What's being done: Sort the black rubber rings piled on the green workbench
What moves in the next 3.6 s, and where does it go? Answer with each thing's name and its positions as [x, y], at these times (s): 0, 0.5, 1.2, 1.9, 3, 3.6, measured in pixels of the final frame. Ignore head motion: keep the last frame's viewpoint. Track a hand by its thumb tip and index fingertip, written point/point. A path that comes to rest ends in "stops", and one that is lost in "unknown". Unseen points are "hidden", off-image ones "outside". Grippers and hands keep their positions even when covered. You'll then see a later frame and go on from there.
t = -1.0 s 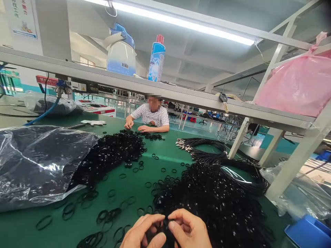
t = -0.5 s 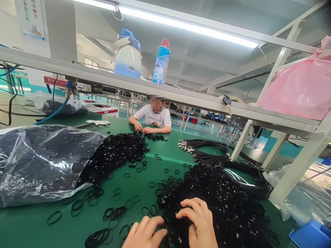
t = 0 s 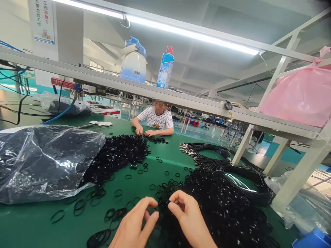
black rubber ring: hidden [179, 203] [169, 215] [182, 210] hidden hidden
small bunch of black rubber rings: hidden hidden hidden hidden outside [151, 238]
left hand: [159, 210]/[160, 204] [168, 207]/[166, 213] [167, 219]/[169, 221] [160, 221]/[161, 224] [148, 210]/[153, 213] [152, 222]/[152, 233]
right hand: [171, 204]/[168, 206] [183, 202]/[179, 205] [173, 215]/[165, 214] [189, 208]/[181, 207] outside [149, 240]/[152, 235]

